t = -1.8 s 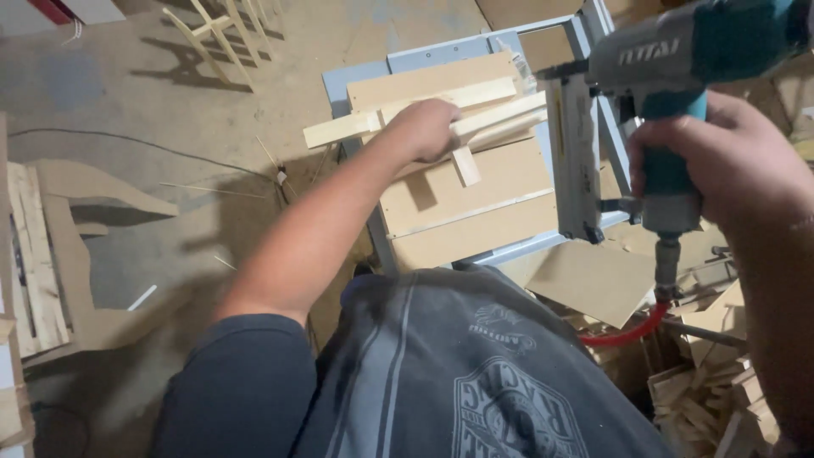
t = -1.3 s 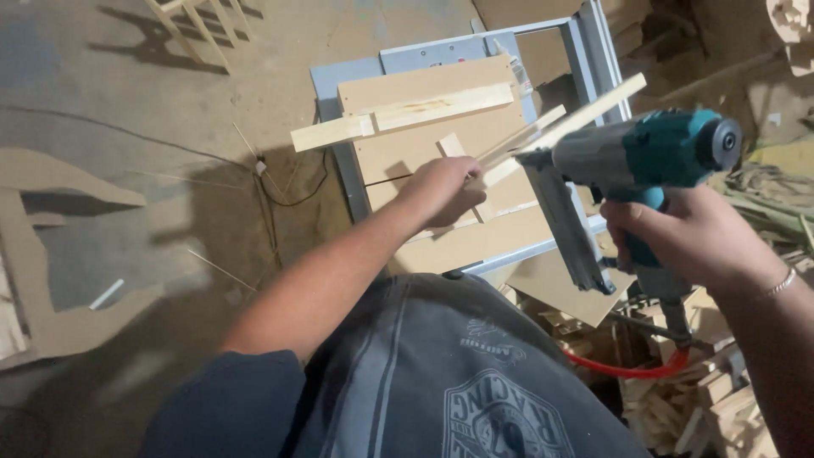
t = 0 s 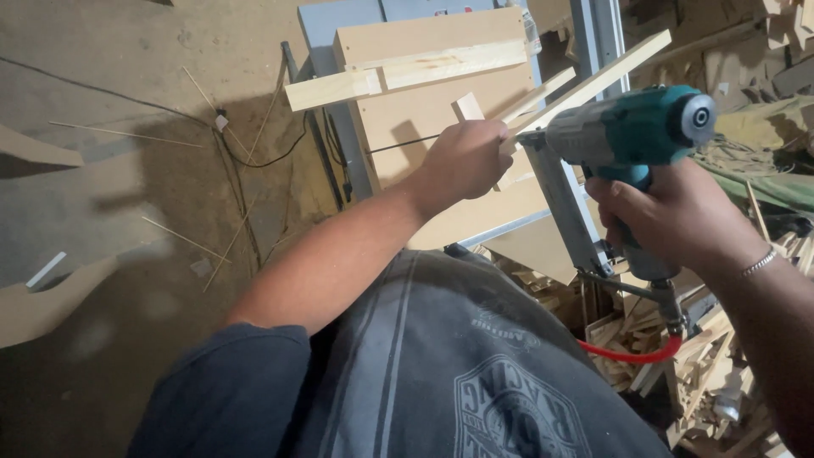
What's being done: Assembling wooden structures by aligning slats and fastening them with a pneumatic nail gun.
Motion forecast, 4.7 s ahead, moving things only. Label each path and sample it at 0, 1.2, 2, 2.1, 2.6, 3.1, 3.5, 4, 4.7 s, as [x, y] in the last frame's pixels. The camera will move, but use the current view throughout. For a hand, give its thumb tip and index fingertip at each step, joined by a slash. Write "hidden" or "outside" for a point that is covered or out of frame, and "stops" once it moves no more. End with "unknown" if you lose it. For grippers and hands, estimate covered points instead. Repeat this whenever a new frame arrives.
teal pneumatic nail gun with red hose: [617, 165] [607, 173] [682, 195] [654, 202] [559, 185] [526, 170] [561, 161] [587, 193] [587, 193]
wooden frame with cross brace and legs: [509, 130] [510, 145] [520, 132] [532, 122] [536, 108] [520, 90] [532, 73] [557, 79] [583, 99]
left hand: [499, 150]/[486, 165] [501, 159]/[492, 167] [498, 144]/[486, 150] [493, 135]/[489, 136] [504, 130]/[482, 101] [462, 49]/[437, 111] [441, 64]/[459, 105] [518, 110]/[490, 95] [411, 170]/[407, 159]
right hand: [594, 185]/[606, 221] [582, 190]/[602, 223] [662, 230]/[665, 200] [637, 231]/[641, 203] [544, 211]/[541, 171] [514, 196]/[503, 163] [526, 168]/[515, 144] [577, 124]/[571, 117] [654, 120]/[614, 152]

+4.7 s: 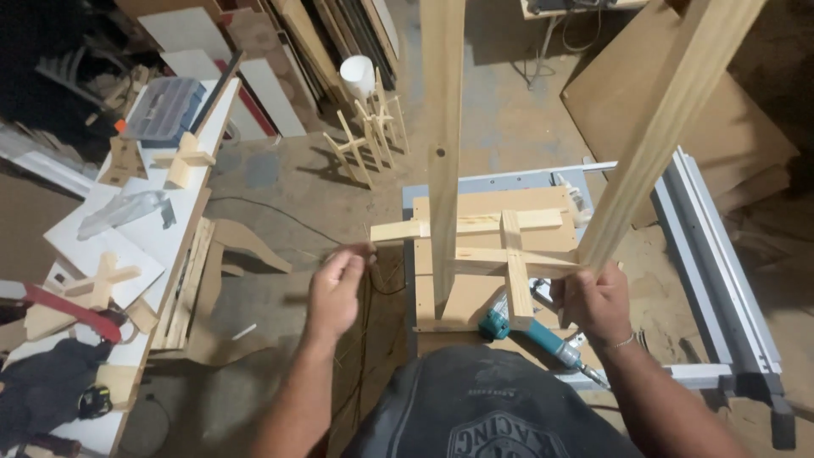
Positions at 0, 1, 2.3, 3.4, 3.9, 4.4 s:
teal pneumatic nail gun with red hose: [534, 324] [538, 306] [588, 352] [588, 347] [570, 334] [561, 329]
wooden frame with cross brace and legs: [515, 242] [484, 239] [476, 266] [466, 267] stops
left hand: [359, 262]/[370, 260] [460, 244]/[458, 263] [499, 374]/[490, 367] [484, 372]/[469, 367] [485, 381]/[470, 374] [480, 376]/[466, 373]
right hand: [578, 264]/[562, 291] [536, 340]/[532, 295] [593, 379]/[584, 360] [620, 330]/[595, 336] [600, 304]/[574, 324] [562, 357]/[579, 366]

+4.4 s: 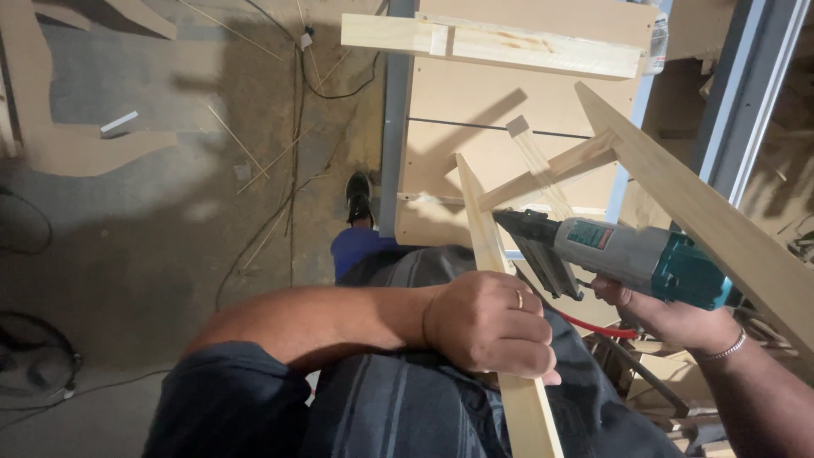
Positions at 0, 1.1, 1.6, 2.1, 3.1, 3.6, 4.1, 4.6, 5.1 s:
teal pneumatic nail gun with red hose: [617, 258] [619, 265] [674, 272] [619, 181] [621, 208] stops
wooden frame with cross brace and legs: [549, 184] [557, 180] [577, 174] [553, 177] [586, 163] [582, 165] [586, 169] [546, 89] [551, 106]
left hand: [568, 378]/[537, 358] [568, 377]/[541, 352] [574, 369]/[542, 352] [476, 295]/[462, 282] [524, 282]/[498, 284] [521, 297]/[497, 291] [530, 290]/[506, 286] [364, 89]/[363, 121] [209, 8]/[247, 52]
right hand: [603, 288]/[611, 293] [622, 293]/[596, 279] [702, 279]/[669, 282] [603, 209]/[620, 174] [503, 208]/[475, 181] [519, 219]/[507, 212] [509, 224]/[481, 188] [543, 216]/[556, 222] [510, 248]/[519, 227]

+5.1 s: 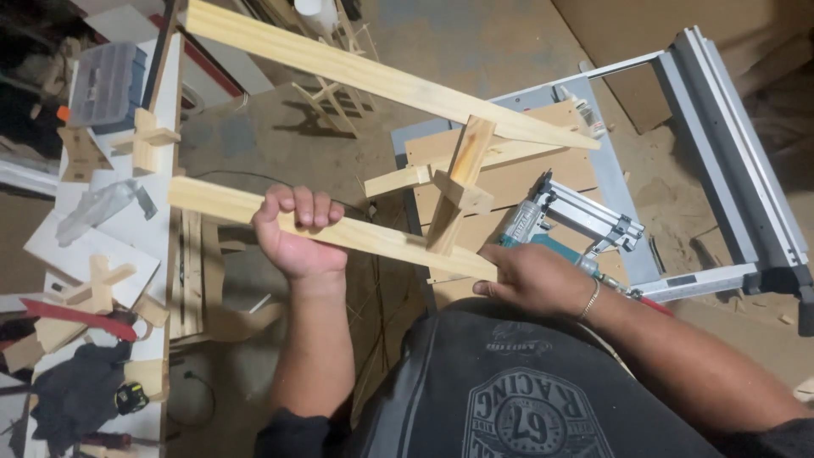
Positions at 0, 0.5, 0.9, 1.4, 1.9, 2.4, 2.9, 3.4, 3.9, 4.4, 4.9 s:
wooden frame with cross brace and legs: [445, 188] [449, 191] [449, 190] [452, 186] [418, 153] [435, 126] [447, 112] [548, 31] [391, 215] [303, 273] [295, 327]
notched tapered wooden slat: [499, 156] [499, 156] [499, 156] [499, 156] [499, 156] [499, 156] [499, 156] [499, 156] [499, 156] [469, 171] [468, 173]
left hand: [273, 202]/[288, 212] [439, 269]/[416, 223] [443, 273]/[433, 245] [457, 274]/[440, 244] [340, 208]/[357, 188] [353, 152]/[375, 158] [383, 163]/[400, 176] [375, 255]/[374, 271] [384, 229]/[391, 216] [269, 270]/[299, 294] [276, 332]/[303, 345]
right hand: [479, 284]/[487, 270] [507, 283]/[506, 265] [519, 285]/[513, 257] [540, 284]/[521, 245] [551, 197]/[564, 133] [525, 172]/[508, 180] [544, 165]/[527, 172] [602, 131]/[592, 136] [471, 249]/[466, 240] [485, 172]/[485, 145] [467, 184]/[449, 173]

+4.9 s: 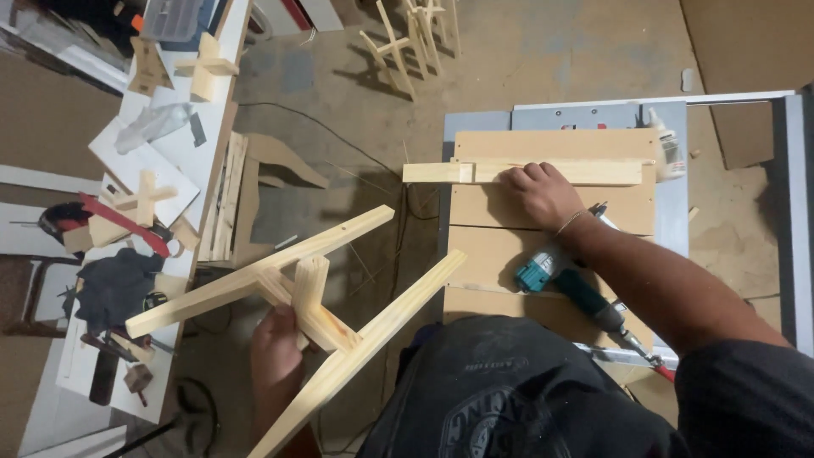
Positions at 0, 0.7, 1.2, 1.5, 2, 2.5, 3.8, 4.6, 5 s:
wooden frame with cross brace and legs: [305, 303] [316, 295] [300, 300] [328, 278] [402, 219] [427, 200] [474, 175] [422, 218] [452, 187]
notched tapered wooden slat: [521, 177] [522, 180] [506, 188] [503, 127] [541, 179] [537, 195] [562, 189] [442, 176] [555, 175]
left hand: [286, 304]/[309, 321] [290, 290]/[317, 307] [282, 294]/[303, 311] [307, 267]/[322, 274] [406, 194]/[404, 224] [437, 183]/[418, 203] [487, 167]/[449, 185] [415, 182]/[410, 210] [457, 167]/[424, 186]
right hand: [517, 192]/[500, 175] [517, 201]/[502, 182] [509, 199]/[501, 188] [521, 174]/[533, 169] [536, 213]/[539, 180] [524, 228]/[543, 177] [545, 199]/[550, 180] [464, 209]/[470, 195] [539, 196]/[547, 172]

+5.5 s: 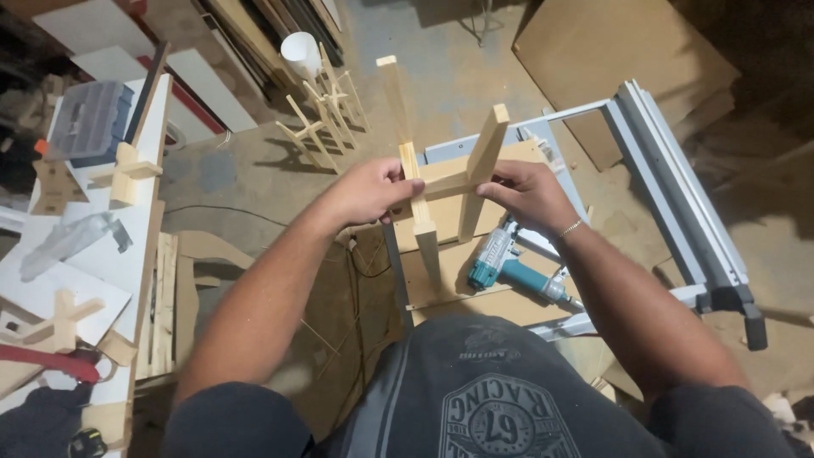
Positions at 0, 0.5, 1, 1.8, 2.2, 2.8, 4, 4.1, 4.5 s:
wooden frame with cross brace and legs: [417, 188] [407, 193] [407, 198] [401, 206] [383, 217] [374, 230] [403, 239] [403, 246] [405, 249]
notched tapered wooden slat: [481, 172] [469, 175] [469, 179] [456, 178] [432, 182] [412, 188] [430, 189] [423, 192] [434, 203]
left hand: [422, 184]/[401, 196] [416, 195]/[388, 203] [460, 207]/[456, 167] [451, 194]/[440, 193] [437, 202]/[410, 201] [407, 199]/[381, 197] [434, 199]/[400, 194] [421, 207]/[392, 208] [404, 234]/[385, 225]
right hand: [473, 188]/[472, 171] [463, 196]/[460, 174] [467, 206]/[467, 161] [529, 285]/[542, 299] [510, 287]/[519, 264] [516, 289]/[521, 271] [402, 259]/[402, 260] [404, 266]/[405, 265] [402, 271]/[418, 264]

